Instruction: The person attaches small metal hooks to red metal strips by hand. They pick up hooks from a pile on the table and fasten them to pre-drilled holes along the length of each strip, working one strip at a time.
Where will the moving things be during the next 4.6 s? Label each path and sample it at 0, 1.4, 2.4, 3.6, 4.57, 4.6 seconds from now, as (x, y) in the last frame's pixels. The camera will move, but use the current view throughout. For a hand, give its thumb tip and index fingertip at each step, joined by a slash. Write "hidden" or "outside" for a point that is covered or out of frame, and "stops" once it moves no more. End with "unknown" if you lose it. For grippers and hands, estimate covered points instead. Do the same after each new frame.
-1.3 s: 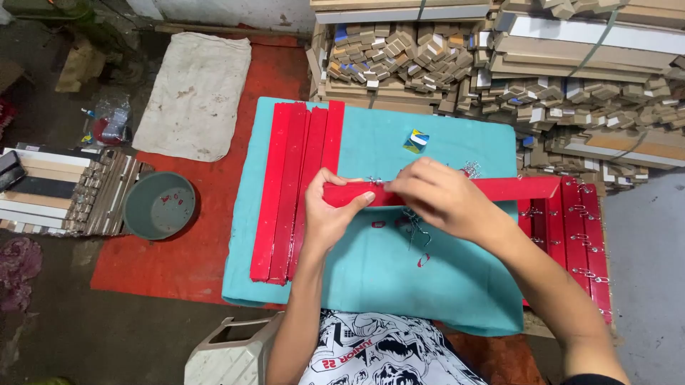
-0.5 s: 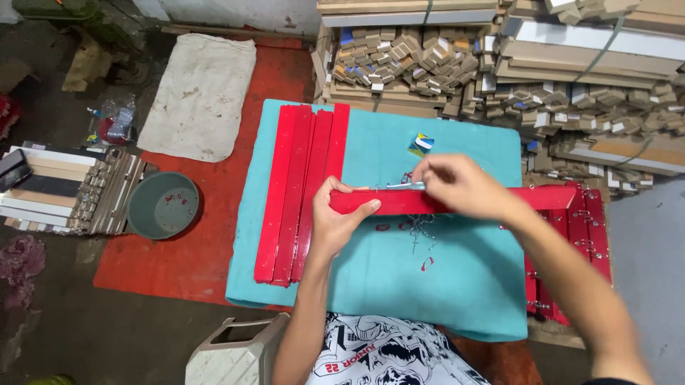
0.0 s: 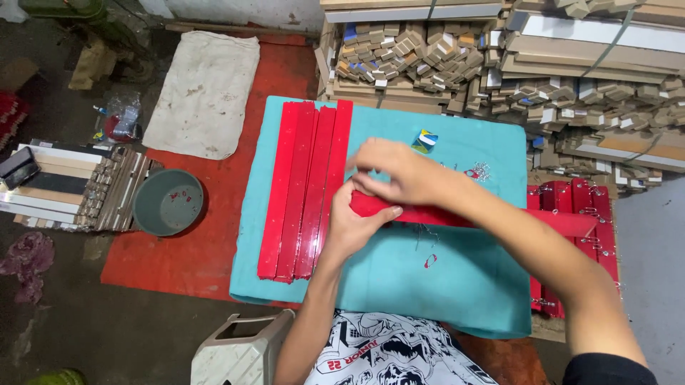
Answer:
long red strip: (469, 216) (456, 189) (468, 196) (475, 219) (482, 214) (482, 210)
left hand: (396, 211)/(373, 198) (381, 192)/(352, 185) (390, 196)/(363, 186) (403, 208)/(384, 191) (404, 208)/(375, 195) (402, 206)/(373, 194)
right hand: (352, 175)/(352, 176) (416, 186)/(418, 189) (412, 210)/(416, 214) (377, 191)/(368, 192) (424, 166)/(412, 173) (430, 166)/(417, 174)

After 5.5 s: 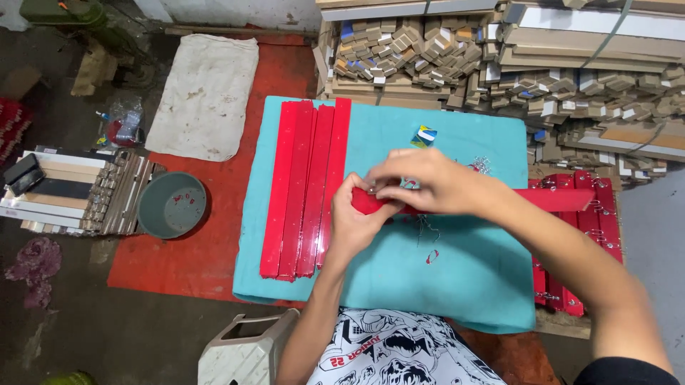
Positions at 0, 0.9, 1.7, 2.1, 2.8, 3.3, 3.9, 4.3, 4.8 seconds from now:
long red strip: (471, 200) (477, 200) (419, 164) (399, 184) (382, 237) (379, 238) (368, 228) (362, 225) (367, 222)
long metal hook with red tab: hidden (365, 179) (402, 231) (393, 230) stops
left hand: (397, 205)/(373, 193) (399, 202)/(374, 193) (331, 184)/(304, 181) (314, 207)/(291, 209) (382, 186)/(369, 162) (380, 139)/(373, 148) (362, 127)/(366, 132) (357, 129)/(363, 131) (373, 148)/(366, 127)
right hand: (377, 193)/(364, 183) (365, 186)/(364, 182) (406, 225)/(403, 215) (471, 169)/(464, 163) (392, 172)/(388, 175) (380, 203)/(381, 202) (369, 207)/(370, 200) (468, 182)/(467, 179) (492, 177)/(493, 169)

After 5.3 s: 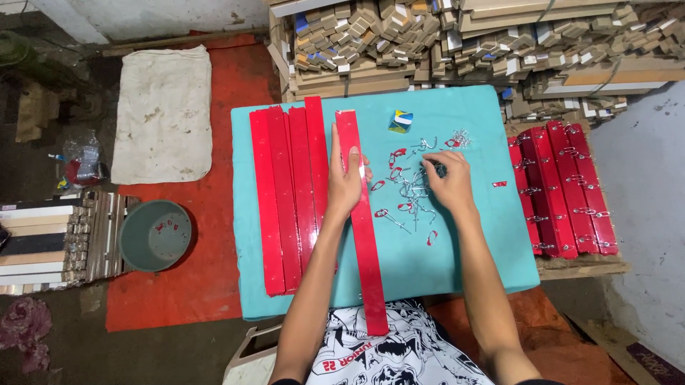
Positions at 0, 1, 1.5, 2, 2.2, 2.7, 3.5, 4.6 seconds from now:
tangled silver hooks: (426, 144) (427, 143) (432, 134) (429, 129) (431, 128) (432, 129) (429, 134) (429, 134)
left hand: (356, 150)/(341, 126) (353, 148)/(338, 124) (353, 146)/(339, 123) (345, 148)/(326, 123) (345, 149)/(326, 124) (348, 147)/(329, 122) (348, 156)/(331, 129) (346, 158)/(327, 130)
right hand: (423, 162)/(420, 157) (439, 146)/(438, 139) (440, 132)/(439, 129) (438, 123)/(439, 113) (439, 121)/(442, 109) (440, 127)/(438, 116) (391, 181)/(393, 176) (392, 184)/(393, 181)

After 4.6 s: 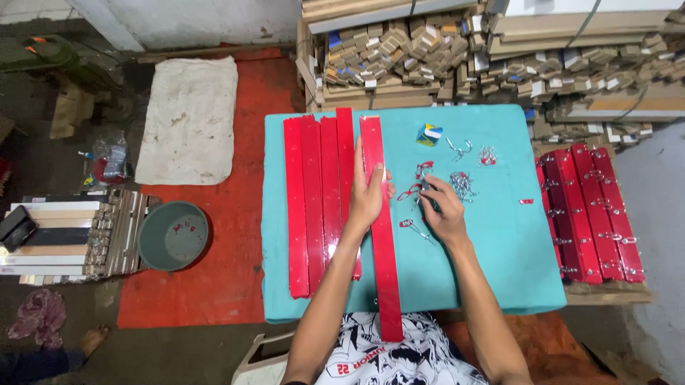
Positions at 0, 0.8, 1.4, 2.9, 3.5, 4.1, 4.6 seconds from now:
right hand: (421, 195)/(421, 192) (429, 182)/(435, 170) (421, 179)/(430, 171) (434, 201)/(433, 180) (433, 199)/(440, 181) (445, 200)/(445, 185) (450, 211)/(449, 194)

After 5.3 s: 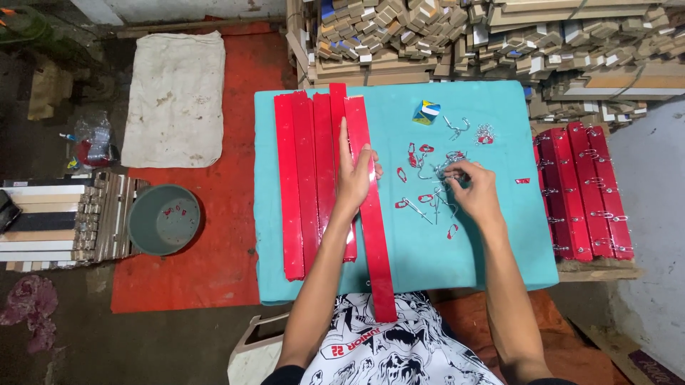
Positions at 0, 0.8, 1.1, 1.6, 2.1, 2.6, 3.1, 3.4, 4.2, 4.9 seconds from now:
long red strip: (370, 209) (368, 208) (366, 210) (366, 209) (366, 208) (366, 208) (367, 207) (370, 208) (380, 208) (387, 207)
small metal hook: hidden hidden hidden hidden hidden (445, 163) (429, 178) (416, 183) (422, 107) (405, 91)
left hand: (367, 148)/(345, 120) (362, 147)/(341, 120) (360, 149)/(337, 122) (360, 149)/(336, 121) (359, 148)/(336, 121) (360, 148)/(336, 121) (360, 147)/(338, 120) (366, 147)/(344, 119) (379, 145)/(367, 116) (393, 145)/(382, 116)
right hand: (448, 182)/(444, 171) (449, 185)/(452, 170) (446, 182)/(451, 169) (460, 166)/(461, 167) (449, 167)/(455, 166) (445, 165)/(450, 165) (430, 184)/(434, 171) (426, 191)/(424, 184) (417, 111)/(429, 86) (401, 97)/(413, 70)

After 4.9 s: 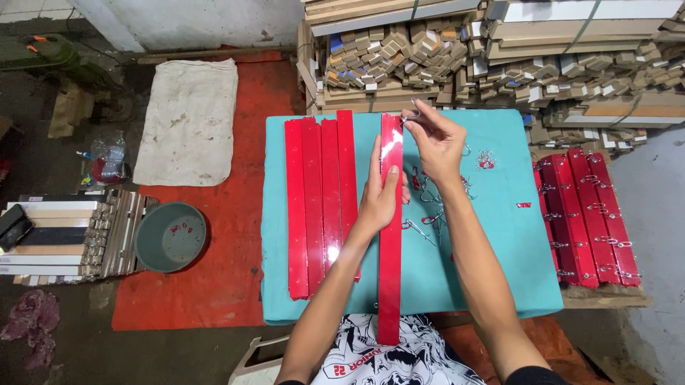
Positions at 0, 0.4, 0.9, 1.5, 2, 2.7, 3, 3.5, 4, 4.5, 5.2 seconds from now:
small metal hook: (408, 119) (410, 118) (406, 120) (406, 121) (408, 129) (400, 125) (396, 124) (392, 123) (389, 125) stops
small metal hook: hidden hidden hidden hidden hidden (427, 198) (428, 190) (446, 181) (420, 172) (428, 178) (420, 191)
left hand: (397, 169)/(386, 142) (399, 169)/(389, 142) (400, 172)/(390, 145) (402, 173)/(391, 143) (404, 180)/(391, 150) (398, 195)/(388, 167) (397, 193)/(387, 167) stops
right hand: (404, 124)/(415, 100) (406, 123)/(419, 100) (403, 129)/(408, 115) (406, 122)/(408, 121) (402, 133)/(424, 119) (425, 205)/(424, 193) (425, 195)/(424, 187) (452, 178)/(445, 173) (423, 172)/(418, 170) (436, 176)/(423, 162) (428, 190)/(422, 192)

